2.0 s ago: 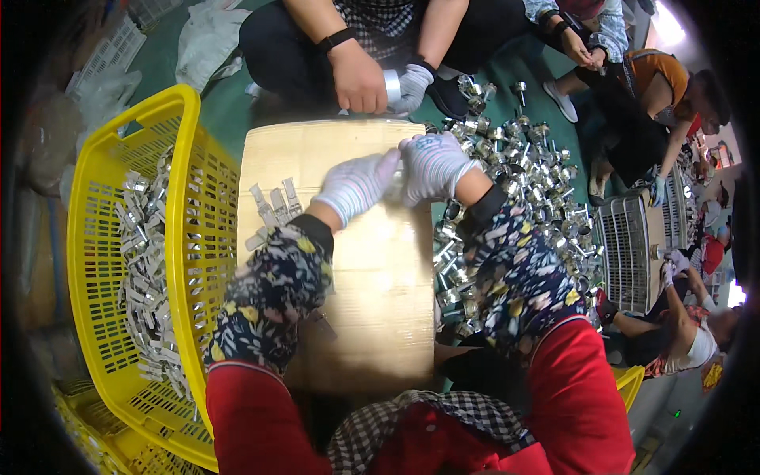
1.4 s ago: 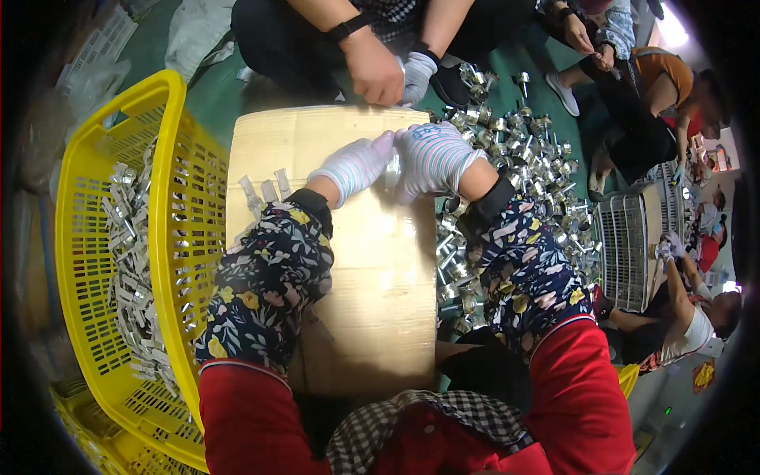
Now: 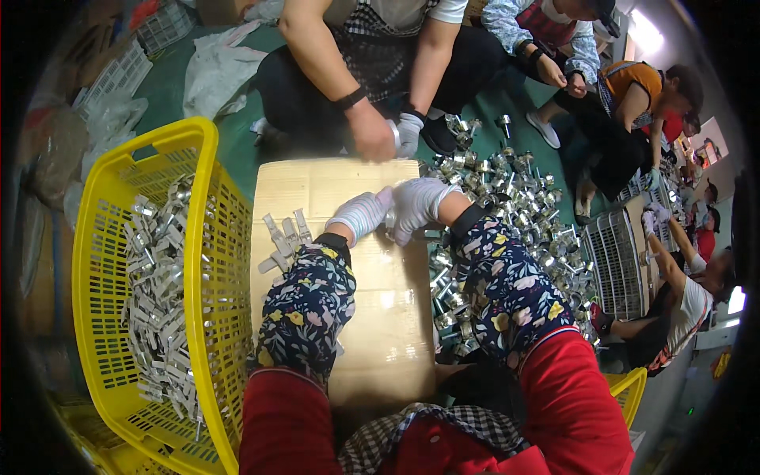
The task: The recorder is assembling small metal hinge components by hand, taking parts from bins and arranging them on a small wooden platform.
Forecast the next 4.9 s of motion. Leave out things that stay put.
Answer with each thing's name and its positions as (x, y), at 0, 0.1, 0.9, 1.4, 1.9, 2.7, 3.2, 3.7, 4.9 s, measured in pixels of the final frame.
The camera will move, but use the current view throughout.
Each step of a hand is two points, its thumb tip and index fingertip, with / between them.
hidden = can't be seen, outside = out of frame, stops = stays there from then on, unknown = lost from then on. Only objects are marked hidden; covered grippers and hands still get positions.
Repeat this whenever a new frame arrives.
round metal holder with clips: (391, 217) (389, 226) (409, 371) (398, 407) outside (504, 461) (490, 466) (497, 458) (473, 444)
left hand: (390, 186)/(373, 208) (389, 196)/(373, 222) (387, 413)/(374, 404) (384, 438)/(373, 436) outside outside/(473, 463) outside/(458, 447) outside/(467, 440) (447, 471)/(444, 433)
right hand: (405, 240)/(412, 223) (404, 252)/(413, 233) (500, 338)/(427, 364) (448, 437)/(440, 426) outside/(467, 455) outside/(496, 439) outside/(483, 454) outside/(464, 456) outside/(464, 453)

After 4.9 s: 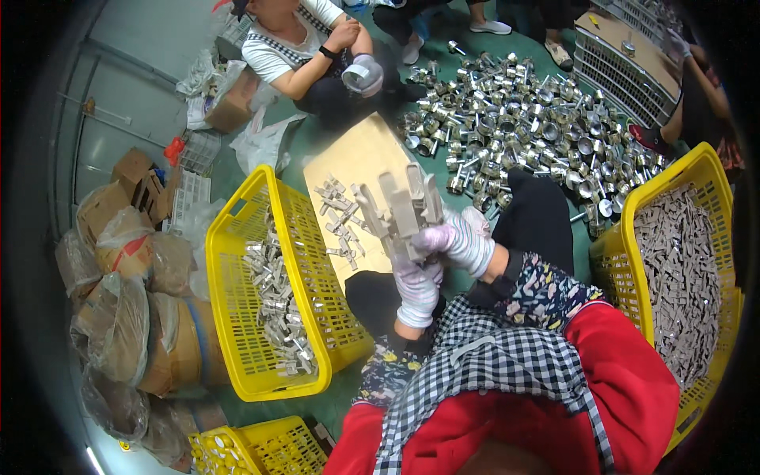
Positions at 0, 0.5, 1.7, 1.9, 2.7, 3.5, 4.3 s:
round metal holder with clips: (401, 211) (399, 205) (273, 292) hidden hidden hidden hidden
left hand: (409, 253)/(423, 239) (423, 237)/(428, 233) (285, 294)/(286, 299) (299, 307)/(299, 310) (319, 288)/(318, 295) (326, 273)/(326, 274) (256, 255)/(259, 254)
right hand: (416, 233)/(393, 218) (416, 214)/(417, 217) (459, 254)/(462, 255) (451, 255)/(454, 254) (511, 187)/(514, 181) (493, 202)/(494, 193) (508, 192)/(509, 183)

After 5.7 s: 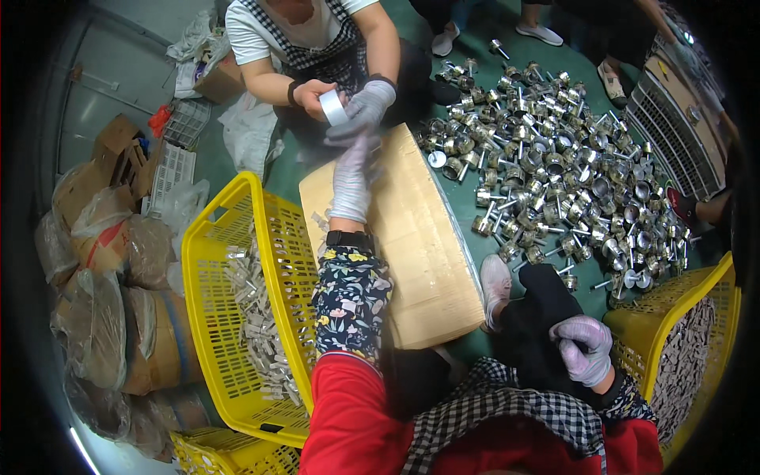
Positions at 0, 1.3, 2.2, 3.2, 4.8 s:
flat metal hinge clip: (375, 286) (375, 286) (452, 265) (458, 282) hidden
flat metal hinge clip: (363, 303) (363, 303) (363, 303) (363, 303) (386, 299)
left hand: (353, 140)/(367, 137) (456, 309)/(465, 307) (470, 309)/(477, 308) (470, 311)/(475, 312) (476, 314)/(486, 304)
right hand: (564, 343)/(559, 338) (466, 330)/(470, 316) (470, 262)/(472, 251) (472, 280)/(475, 274) (392, 296)/(389, 286)

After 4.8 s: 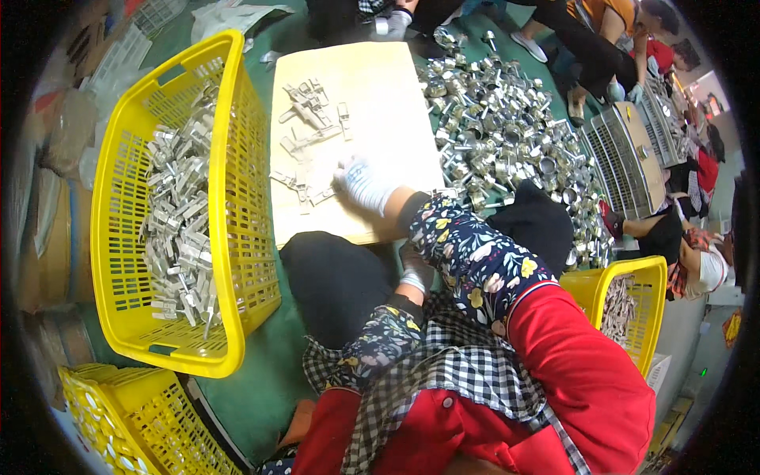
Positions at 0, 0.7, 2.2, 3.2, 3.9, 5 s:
flat metal hinge clip: (325, 194) (420, 166) (405, 178) (412, 176) stops
flat metal hinge clip: (285, 180) (285, 180) (285, 180) (285, 180) (338, 207) (415, 157)
left hand: (412, 238)/(424, 228) (420, 221)/(426, 231) (421, 222)/(428, 231) (414, 228)/(420, 229) (403, 243)/(410, 239) (422, 227)/(428, 236)
right hand: (336, 188)/(333, 179) (430, 163)/(429, 158) (426, 170)/(429, 163) (332, 197)/(324, 181) (328, 212)/(332, 200) (419, 154)/(419, 152)

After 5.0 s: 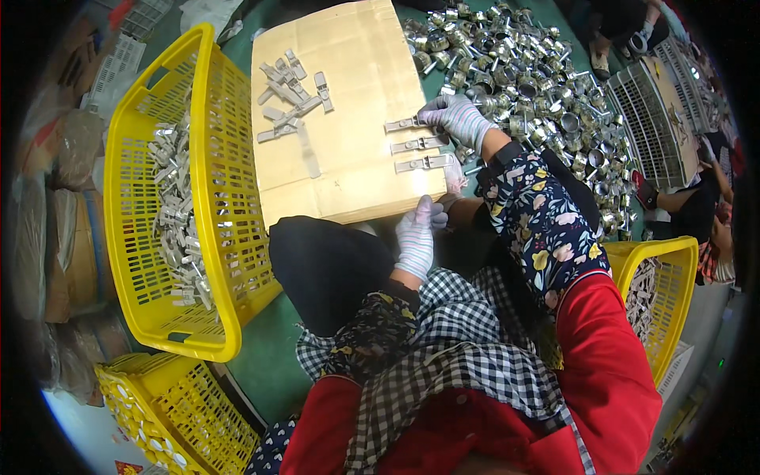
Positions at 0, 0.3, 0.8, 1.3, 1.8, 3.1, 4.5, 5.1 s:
right hand: (421, 118)/(424, 116) (419, 118)/(423, 116) (419, 119)/(428, 114) (440, 113)/(452, 127) (430, 132)/(446, 133) (431, 158)/(444, 153) (428, 157)/(439, 158) (435, 154)/(444, 158)

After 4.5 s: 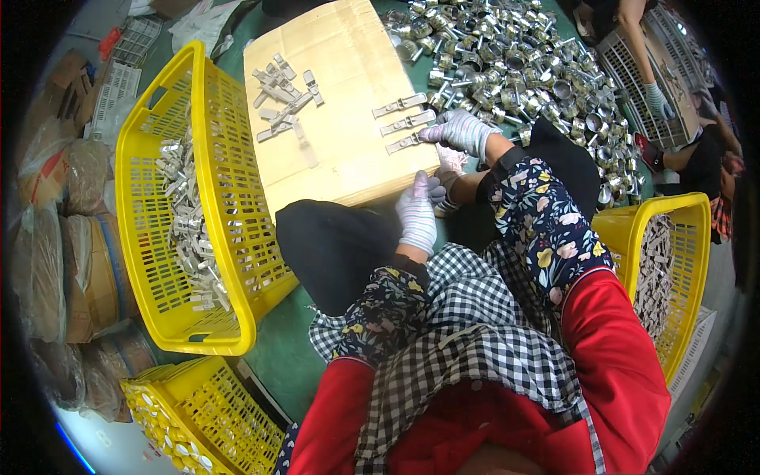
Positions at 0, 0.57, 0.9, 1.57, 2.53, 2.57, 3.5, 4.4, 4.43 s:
flat metal hinge clip: (305, 146) (305, 146) (305, 146) (343, 94) (392, 93) (392, 93) hidden (398, 94) (398, 94)
flat metal hinge clip: (313, 88) (313, 88) (313, 88) (313, 88) (313, 88) (313, 88) hidden (382, 74) (382, 75)
left hand: (420, 171)/(435, 181) (429, 169)/(439, 174) (444, 170)/(453, 173) (433, 170)/(446, 176) (426, 177)/(440, 185) (426, 177)/(440, 185) (443, 183)/(447, 181) (427, 179)/(442, 188) (427, 180)/(441, 188)
right hand: (421, 137)/(434, 138) (428, 133)/(439, 136) (405, 102)/(420, 94) (367, 94)/(371, 86) (406, 86)/(416, 85) (406, 87)/(416, 85) (323, 84)/(314, 78) (398, 63)/(403, 64) (399, 64)/(403, 65)

